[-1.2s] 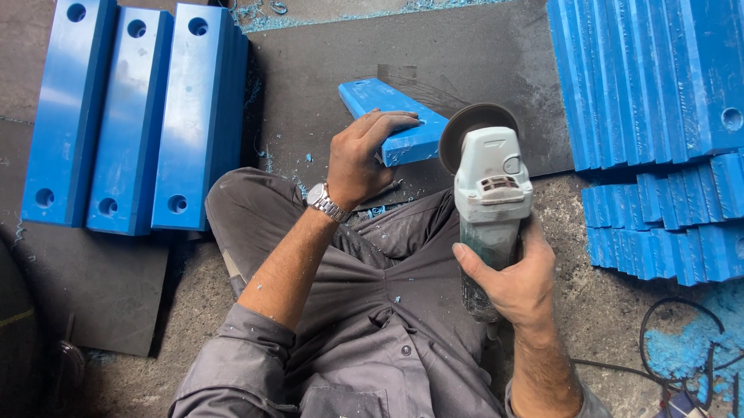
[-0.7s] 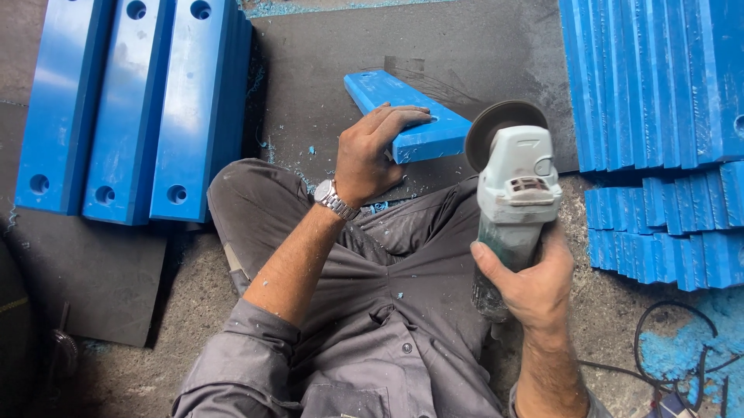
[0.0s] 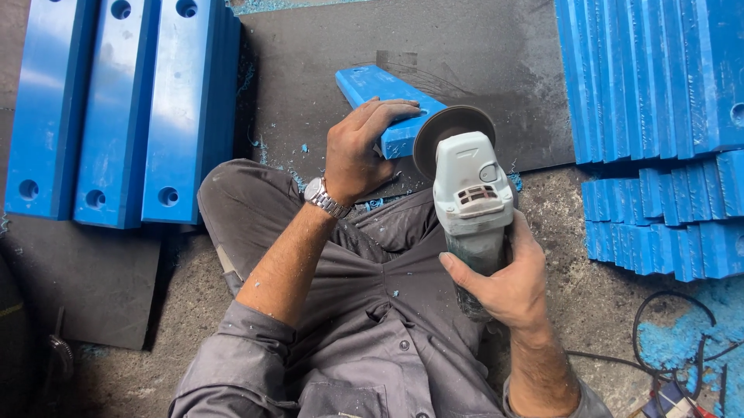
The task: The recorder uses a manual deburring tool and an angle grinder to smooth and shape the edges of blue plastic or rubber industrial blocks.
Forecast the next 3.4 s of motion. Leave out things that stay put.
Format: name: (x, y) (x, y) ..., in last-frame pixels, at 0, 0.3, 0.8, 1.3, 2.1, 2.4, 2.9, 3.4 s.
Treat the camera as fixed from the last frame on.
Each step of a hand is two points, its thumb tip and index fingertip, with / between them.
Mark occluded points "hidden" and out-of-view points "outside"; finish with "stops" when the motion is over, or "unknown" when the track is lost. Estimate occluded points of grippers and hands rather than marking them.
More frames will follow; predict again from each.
blue plastic block: (393, 104) (398, 109) (391, 105) (387, 104) (399, 128) (402, 128) (402, 127) (424, 120)
angle grinder: (471, 207) (534, 211) (451, 210) (461, 208) (474, 272) (473, 268) (502, 268) (591, 260)
left hand: (405, 142)/(413, 110) (407, 138)/(411, 108) (411, 141)/(412, 107) (413, 143)/(417, 110) (426, 185)/(429, 150) (436, 190)/(433, 152) (432, 188)/(436, 155) (454, 180)/(478, 152)
right hand: (452, 257)/(487, 206) (494, 244)/(532, 200) (428, 262)/(464, 211) (437, 259)/(471, 206) (459, 321)/(484, 266) (455, 318)/(479, 267) (486, 310)/(506, 264) (562, 287)/(575, 262)

